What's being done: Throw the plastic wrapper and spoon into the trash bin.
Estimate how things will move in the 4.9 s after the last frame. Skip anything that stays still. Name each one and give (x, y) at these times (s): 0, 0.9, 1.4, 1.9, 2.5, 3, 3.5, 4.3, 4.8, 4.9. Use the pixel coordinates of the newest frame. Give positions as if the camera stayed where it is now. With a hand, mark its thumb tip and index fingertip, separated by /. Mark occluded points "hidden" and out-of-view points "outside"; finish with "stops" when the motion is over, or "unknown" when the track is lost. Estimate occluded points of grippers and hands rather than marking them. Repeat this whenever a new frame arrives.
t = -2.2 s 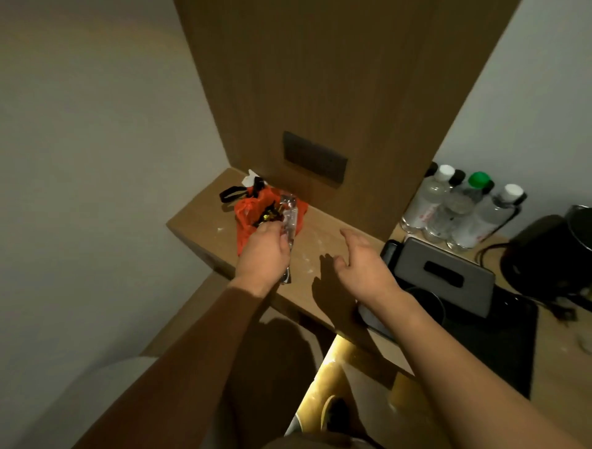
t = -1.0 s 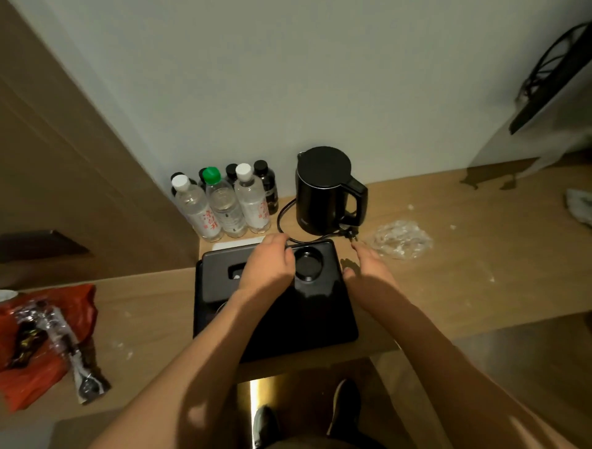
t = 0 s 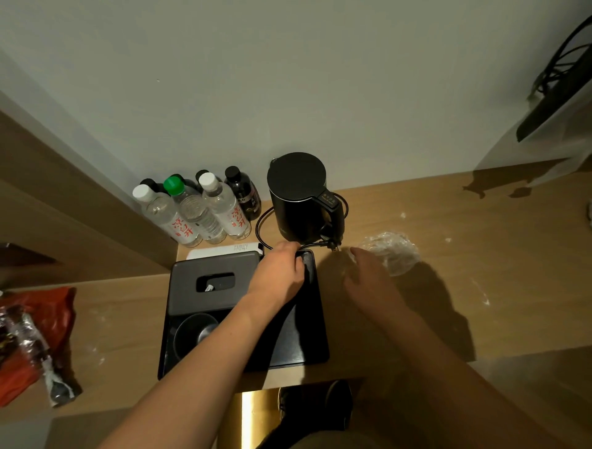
crumpled clear plastic wrapper: (390, 252) (390, 252) (376, 257) (353, 268) (261, 271) (122, 302) (40, 315) (99, 281) (193, 263) (208, 265)
left hand: (299, 255)/(299, 246) (315, 257)/(317, 251) (333, 253)/(334, 247) (318, 254)/(319, 249) (207, 276)/(204, 265) (49, 330)/(52, 315) outside outside (94, 288)/(98, 269) (109, 283)/(116, 265)
right hand: (347, 273)/(350, 249) (360, 258)/(375, 227) (367, 259)/(372, 237) (363, 275)/(368, 262) (261, 272)/(261, 270) (87, 316)/(92, 315) outside (46, 297)/(43, 294) (153, 283)/(158, 266) (172, 284)/(176, 271)

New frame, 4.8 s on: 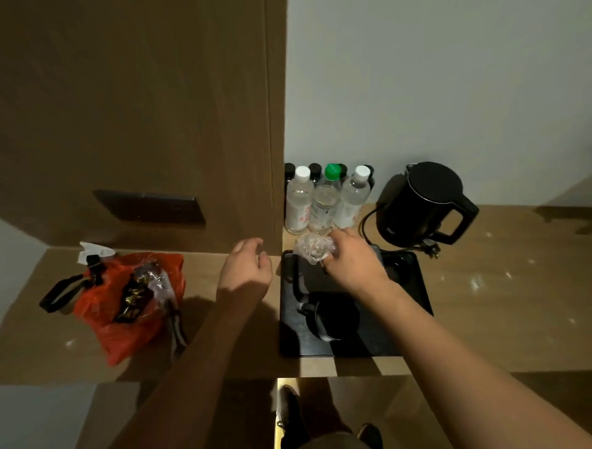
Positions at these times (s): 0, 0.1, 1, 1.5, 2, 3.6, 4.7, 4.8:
crumpled clear plastic wrapper: (314, 247) (333, 251) (549, 314) (550, 320) (469, 295) (165, 282) (210, 276) (212, 277)
spoon in clear plastic sleeve: (166, 304) (166, 304) (166, 304) (166, 304) (166, 304) (166, 304) (186, 312) (179, 312)
left hand: (261, 252)/(258, 236) (281, 248)/(279, 234) (492, 283)/(486, 270) (494, 296)/(485, 280) (410, 281)/(401, 267) (101, 310)/(104, 312) (172, 289)/(155, 295) (158, 287)/(158, 294)
right hand: (326, 254)/(324, 240) (345, 257)/(342, 247) (563, 328)/(556, 320) (565, 334)/(555, 319) (483, 303)/(471, 283) (176, 286)/(175, 287) (206, 265)/(207, 264) (209, 265)/(211, 262)

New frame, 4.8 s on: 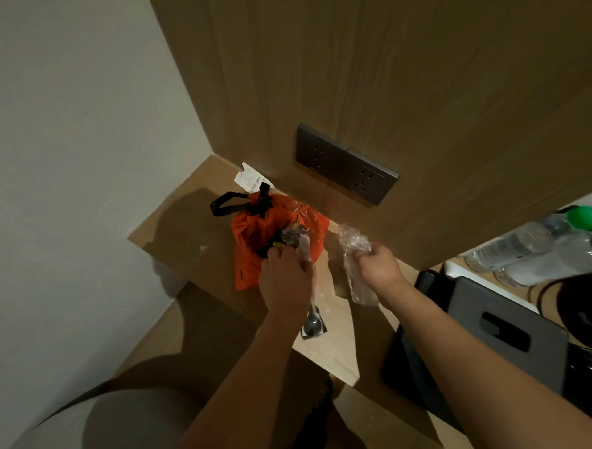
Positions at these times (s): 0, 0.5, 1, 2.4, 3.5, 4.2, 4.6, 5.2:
crumpled clear plastic wrapper: (356, 262) (476, 294) outside hidden hidden hidden outside outside
spoon in clear plastic sleeve: (308, 278) (404, 267) outside hidden hidden hidden outside outside
left hand: (304, 246)/(297, 250) (412, 249)/(410, 252) outside unknown
right hand: (355, 246)/(358, 245) (482, 281)/(481, 266) outside unknown

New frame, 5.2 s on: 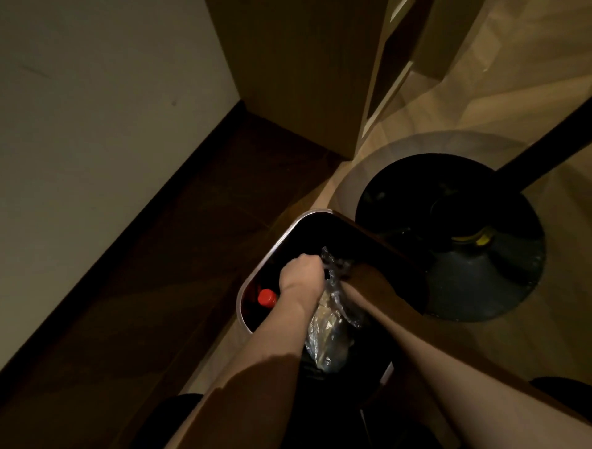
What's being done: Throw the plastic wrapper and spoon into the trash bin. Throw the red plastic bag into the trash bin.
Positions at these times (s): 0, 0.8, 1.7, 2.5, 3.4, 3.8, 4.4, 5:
spoon in clear plastic sleeve: (323, 326) (310, 345) (310, 345) hidden hidden hidden hidden hidden
left hand: (305, 272)/(313, 271) (288, 92)/(273, 93) unknown
right hand: (339, 275)/(343, 275) (437, 196)/(441, 118) unknown

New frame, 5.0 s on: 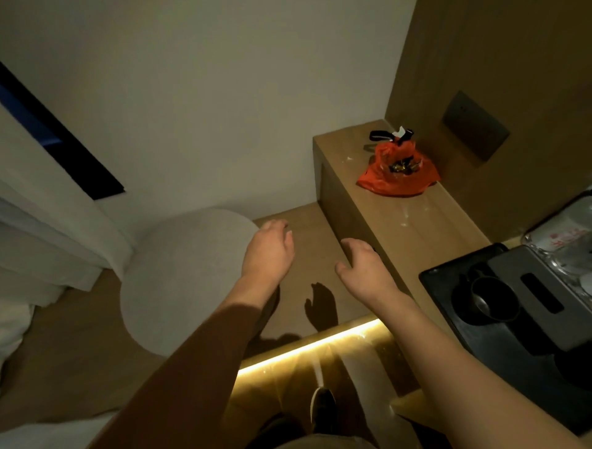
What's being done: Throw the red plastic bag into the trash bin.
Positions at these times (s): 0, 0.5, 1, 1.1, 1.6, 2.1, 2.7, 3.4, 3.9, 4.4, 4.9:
red plastic drawstring bag: (399, 169) (399, 169) (399, 169) (399, 170) (440, 181) outside outside hidden hidden hidden hidden
left hand: (287, 229)/(283, 219) (331, 166)/(330, 164) (381, 151)/(383, 157) (385, 151)/(385, 159) (428, 148)/(427, 152) outside unknown
right hand: (337, 261)/(342, 236) (379, 191)/(392, 185) (425, 164)/(416, 167) (419, 165)/(410, 167) (467, 179)/(471, 187) outside unknown

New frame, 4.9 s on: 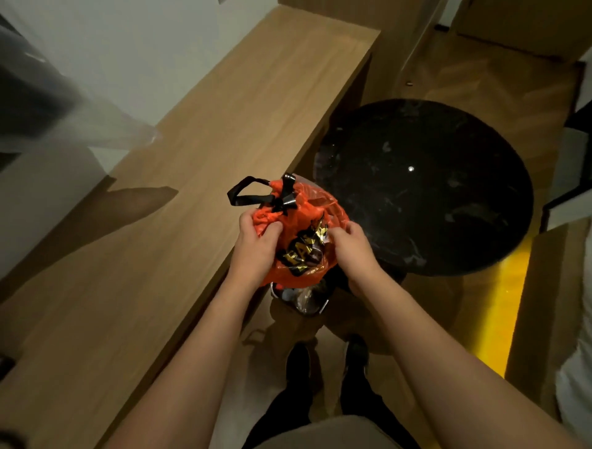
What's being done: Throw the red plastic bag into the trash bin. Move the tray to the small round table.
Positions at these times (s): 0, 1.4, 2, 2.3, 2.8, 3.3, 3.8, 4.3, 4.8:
red plastic drawstring bag: (300, 236) (305, 289) (304, 289) (304, 289) (304, 289) (304, 289) (304, 289) hidden hidden
left hand: (280, 218)/(263, 209) (302, 283)/(291, 271) (297, 270)/(290, 262) (292, 251)/(283, 242) (252, 248)/(238, 232) (149, 343)/(127, 331) outside outside outside
right hand: (325, 226)/(327, 224) (311, 276)/(312, 277) (308, 274)/(311, 267) (310, 258)/(316, 244) (283, 255)/(287, 225) (200, 316)/(189, 283) outside outside outside

